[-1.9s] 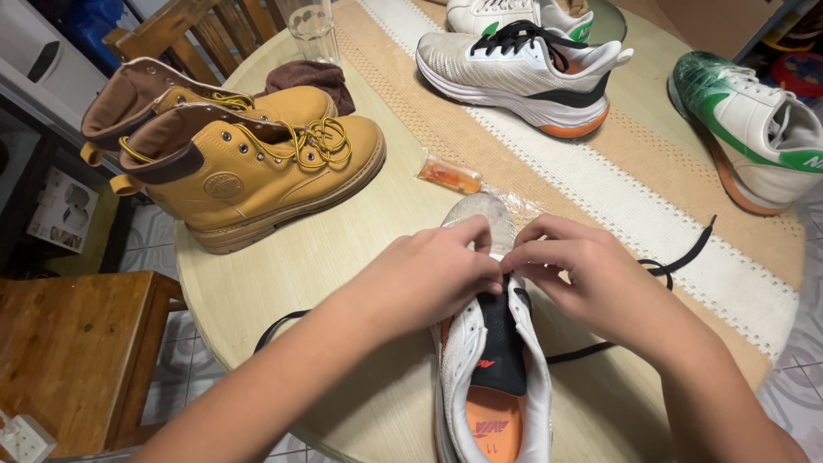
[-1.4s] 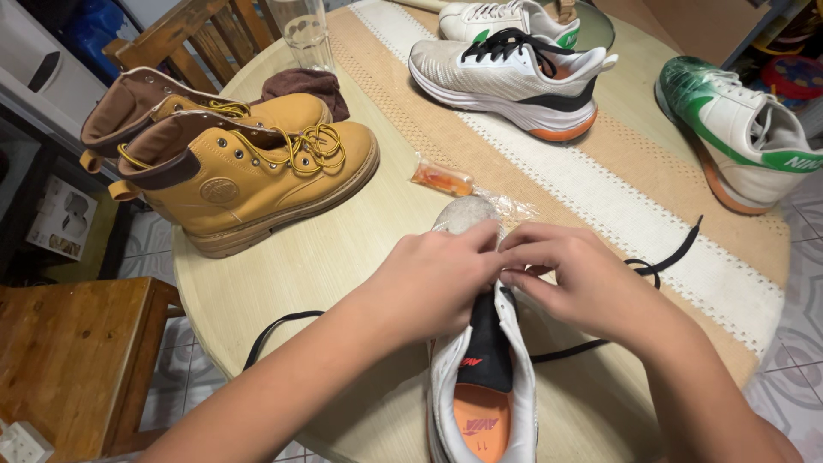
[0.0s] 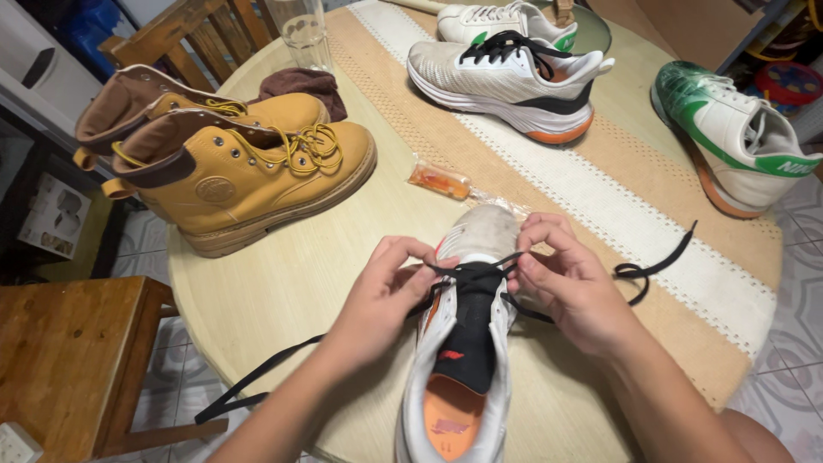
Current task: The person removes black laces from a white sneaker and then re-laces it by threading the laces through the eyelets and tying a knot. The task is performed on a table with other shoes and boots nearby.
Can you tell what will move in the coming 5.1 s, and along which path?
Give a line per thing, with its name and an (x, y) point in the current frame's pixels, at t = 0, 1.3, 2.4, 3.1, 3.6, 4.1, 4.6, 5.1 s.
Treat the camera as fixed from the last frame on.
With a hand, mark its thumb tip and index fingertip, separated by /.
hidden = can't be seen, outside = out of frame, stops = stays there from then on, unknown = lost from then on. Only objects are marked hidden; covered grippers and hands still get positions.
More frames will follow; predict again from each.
white sneaker with orange insole: (463, 337) (480, 339) (488, 327) (492, 329) (487, 331) (490, 330) (491, 321) (468, 324)
black shoelace: (476, 271) (463, 278) (477, 265) (473, 278) (491, 268) (481, 275) (510, 263) (484, 249)
left hand: (436, 273)/(441, 267) (395, 275)/(403, 285) (403, 287)/(406, 261) (442, 297)/(442, 286) (372, 351)/(370, 343) (467, 319)/(458, 292) (410, 326)/(421, 309) (420, 315)/(414, 303)
right hand: (519, 259)/(521, 256) (532, 243)/(515, 240) (570, 239)/(576, 211) (492, 272)/(485, 258) (626, 191)/(621, 194) (507, 282)/(494, 265) (604, 236)/(598, 221) (616, 255)/(621, 232)

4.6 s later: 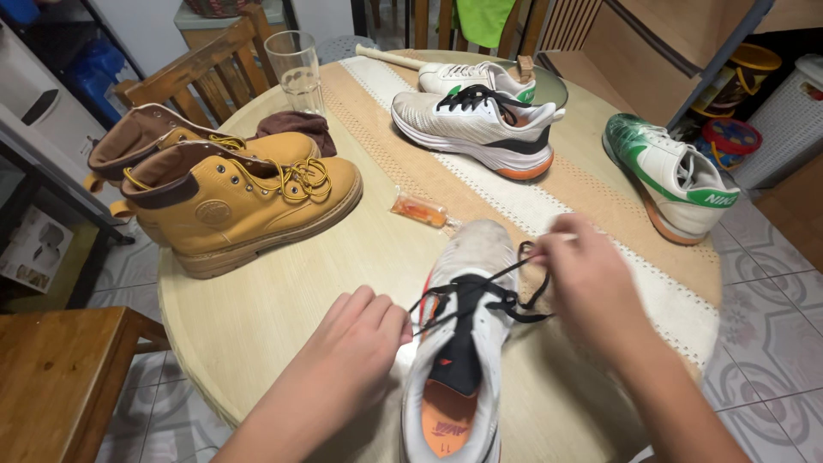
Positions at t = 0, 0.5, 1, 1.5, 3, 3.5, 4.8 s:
white sneaker with orange insole: (458, 345) (436, 345) (451, 345) (441, 342) (444, 338) (444, 332) (445, 322)
black shoelace: (473, 291) (450, 279) (494, 273) (410, 288) (424, 266) (423, 246) (456, 204)
left hand: (384, 350)/(394, 334) (393, 337)/(387, 327) (441, 306)/(425, 300) (169, 345)/(160, 340) (394, 221)/(404, 202) (437, 246)/(445, 232) (383, 217)/(382, 218)
right hand: (553, 267)/(546, 253) (567, 284)/(569, 264) (457, 333)/(477, 277) (478, 308)/(483, 301) (441, 283)/(438, 260) (449, 235)/(440, 212) (504, 201)/(504, 196)

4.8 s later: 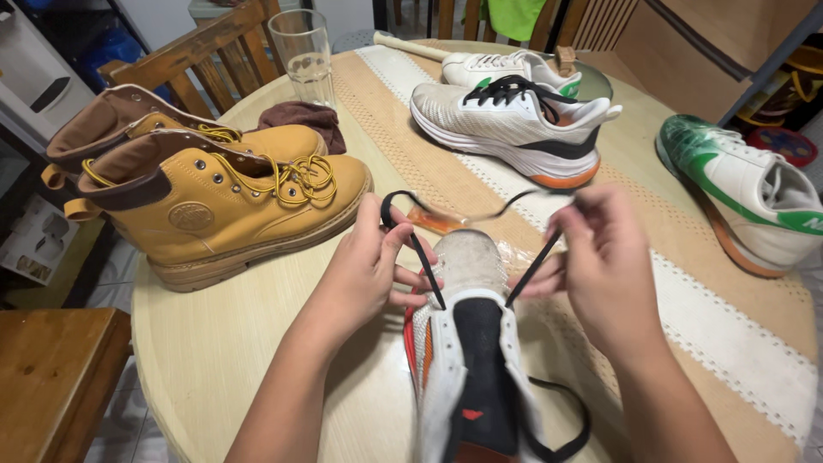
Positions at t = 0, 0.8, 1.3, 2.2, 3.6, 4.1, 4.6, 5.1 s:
white sneaker with orange insole: (473, 363) (482, 365) (478, 357) (482, 356) (478, 325) (480, 324) (481, 343) (477, 357)
black shoelace: (495, 216) (525, 277) (514, 275) (532, 259) (527, 250) (540, 235) (542, 230) (517, 253)
left hand: (405, 225)/(403, 226) (455, 297)/(445, 292) (393, 219)/(383, 259) (409, 244)/(411, 244) (412, 242)/(411, 251) (441, 262)/(417, 274) (434, 268)/(435, 253) (414, 233)/(407, 254)
right hand: (557, 216)/(556, 210) (542, 242)/(547, 246) (556, 237)/(552, 244) (586, 215)/(579, 223) (572, 218)/(569, 231) (506, 257)/(509, 268) (509, 243)/(511, 241) (528, 239)/(518, 241)

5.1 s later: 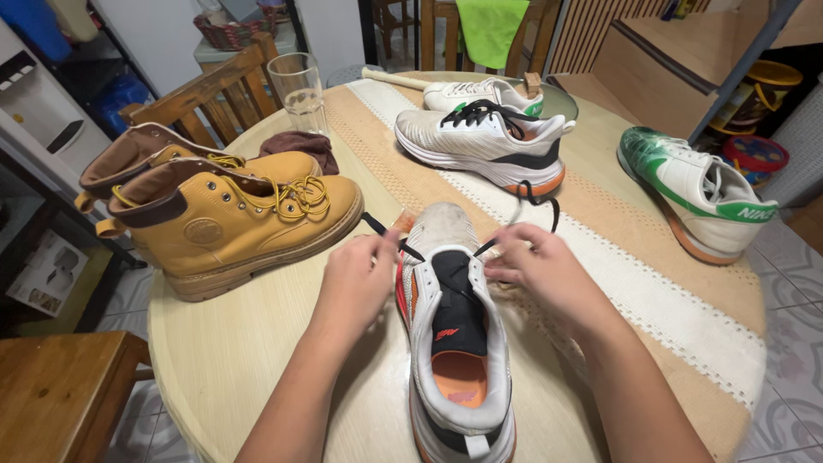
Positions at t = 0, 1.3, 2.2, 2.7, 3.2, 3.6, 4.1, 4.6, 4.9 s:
white sneaker with orange insole: (455, 334) (457, 342) (462, 348) (462, 348) (494, 343) (494, 350) stops
black shoelace: (489, 246) (413, 237) (439, 126) (515, 141) (545, 157) (340, 106) (520, 219) (519, 277) (544, 288)
left hand: (397, 234)/(394, 254) (429, 255)/(421, 260) (425, 116)/(480, 136) (501, 62)/(507, 115) outside/(61, 59) (257, 79)/(249, 143) (495, 182)/(531, 200) (557, 278)/(550, 306) (566, 336)/(500, 351)
right hand: (496, 232)/(490, 236) (481, 257)/(484, 254) (467, 184)/(466, 148) (456, 219)/(449, 212) (549, 46)/(531, 72) (541, 129)/(530, 127) (552, 144)/(525, 107) (564, 256)/(551, 239) (582, 271)/(573, 238)

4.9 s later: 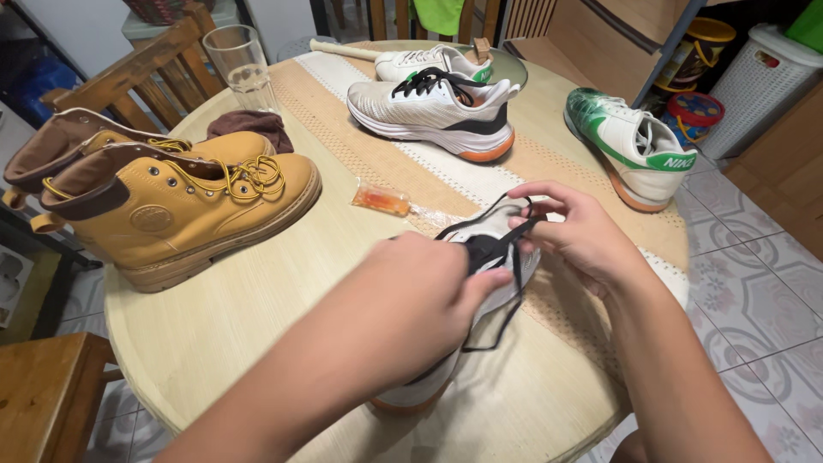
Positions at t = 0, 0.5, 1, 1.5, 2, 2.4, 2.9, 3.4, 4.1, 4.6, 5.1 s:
white sneaker with orange insole: (469, 302) (452, 301) (347, 302) (225, 280) stops
black shoelace: (495, 251) (297, 238) stops
white sneaker with orange insole: (432, 113) (432, 113) (432, 113) (432, 113) (421, 114) (468, 186) (461, 310) (451, 293) (445, 287) (453, 289) (454, 281)
black shoelace: (423, 81) (423, 81) (423, 81) (423, 81) (423, 81) (423, 81) (477, 267) (478, 270) (474, 277) (462, 267) (452, 245)
left hand: (494, 286)/(439, 307) (432, 356)/(403, 258) (326, 402)/(292, 346) (182, 347)/(139, 302) (183, 334)/(92, 271) (401, 282)/(387, 235) (448, 266)/(454, 250) (436, 256)/(437, 243) (424, 271)/(443, 241) (448, 307)/(463, 290) (444, 325)/(457, 302)
right hand: (520, 228)/(513, 199) (510, 280)/(526, 251) (371, 307)/(404, 271) (306, 312)/(318, 262) (473, 145)/(469, 104) (482, 269)/(512, 246) (536, 295)/(523, 280) (472, 292)/(483, 273) (487, 266)/(491, 253) (484, 258)/(472, 242) (482, 255)/(470, 244)

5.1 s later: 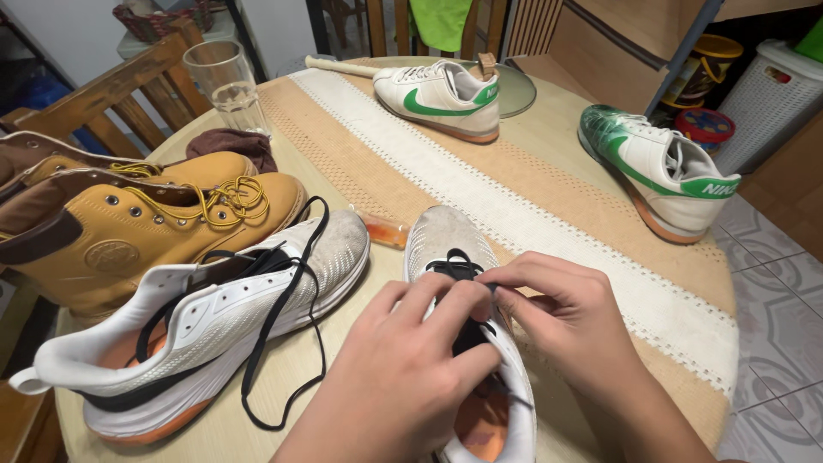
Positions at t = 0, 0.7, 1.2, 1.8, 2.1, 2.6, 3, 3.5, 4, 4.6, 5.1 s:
white sneaker with orange insole: (469, 334) (466, 346) (465, 351) (464, 356) (472, 355) (463, 364) (464, 367) (472, 371) (472, 371) (478, 366) (473, 361)
black shoelace: (460, 273) (464, 296) (460, 300) (464, 309) (473, 316) (461, 327) (457, 318) (471, 322) (469, 338) (480, 330) (471, 318)
left hand: (459, 393)/(475, 367) (209, 209)/(171, 212) (434, 322)/(434, 297) (411, 352)/(423, 323) (439, 338)/(457, 320) (408, 308)/(431, 313) (406, 333)/(418, 315) (374, 296)/(400, 248) outside (453, 329)/(461, 316) (438, 306)/(435, 299)
right hand: (501, 300)/(487, 287) (633, 221)/(634, 204) (491, 304)/(487, 280) (555, 364)/(541, 332) (553, 313)/(536, 289) (517, 337)/(504, 337) (530, 318)/(514, 324) (743, 245)/(733, 284) (701, 424)/(668, 421) (509, 322)/(502, 311) (518, 290)/(510, 289)

